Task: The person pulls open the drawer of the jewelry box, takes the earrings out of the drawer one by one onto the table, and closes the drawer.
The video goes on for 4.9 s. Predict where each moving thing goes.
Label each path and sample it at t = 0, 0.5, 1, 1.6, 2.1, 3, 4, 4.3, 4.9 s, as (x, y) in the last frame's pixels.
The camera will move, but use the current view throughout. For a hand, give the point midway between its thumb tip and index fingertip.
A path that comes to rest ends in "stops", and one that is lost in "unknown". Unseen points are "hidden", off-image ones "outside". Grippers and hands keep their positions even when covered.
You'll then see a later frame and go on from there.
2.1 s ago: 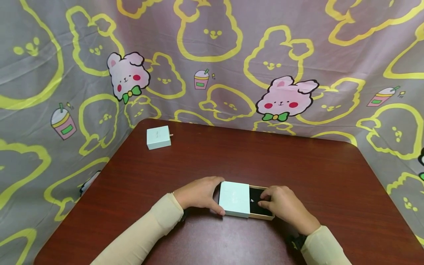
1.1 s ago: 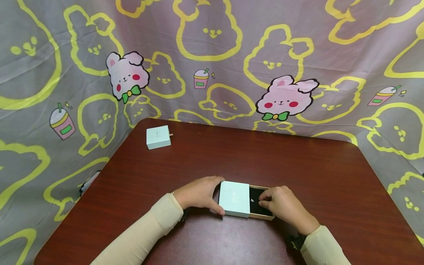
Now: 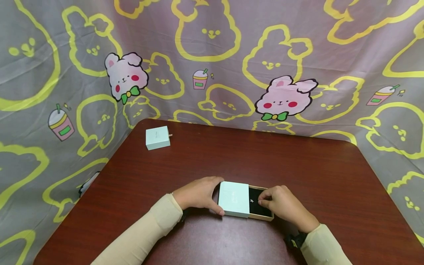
small silver star earring: (258, 201) (258, 201) (258, 201) (261, 199) (263, 199) (269, 198) (274, 196) stops
right hand: (259, 203) (259, 203) (259, 203) (261, 201) (263, 200) (269, 199) (273, 197) stops

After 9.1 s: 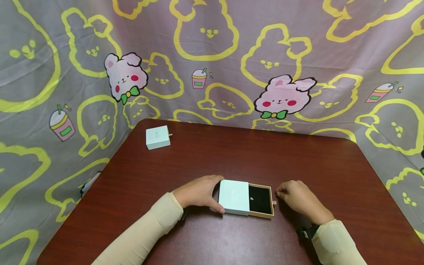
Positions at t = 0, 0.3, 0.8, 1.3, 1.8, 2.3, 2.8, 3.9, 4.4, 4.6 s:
right hand: (277, 195) (278, 195) (279, 194) (279, 193) (278, 192) (277, 190) (275, 189) (272, 189) stops

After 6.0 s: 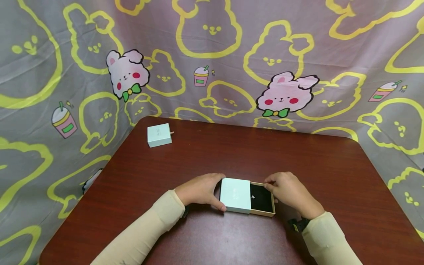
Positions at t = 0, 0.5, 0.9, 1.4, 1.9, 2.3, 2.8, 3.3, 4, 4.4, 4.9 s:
right hand: (264, 186) (262, 187) (259, 187) (258, 188) (257, 188) (255, 190) (253, 192) (252, 193) (251, 196) (251, 197) (251, 200)

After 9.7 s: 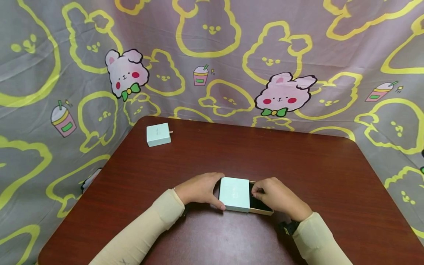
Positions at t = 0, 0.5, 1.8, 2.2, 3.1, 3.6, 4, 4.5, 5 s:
small silver star earring: (254, 195) (256, 195) (264, 194) (266, 194) (272, 196) (273, 197) (275, 197) (275, 198) (278, 200)
right hand: (253, 197) (256, 196) (264, 195) (267, 196) (272, 198) (273, 198) (275, 199) (276, 200) (279, 201)

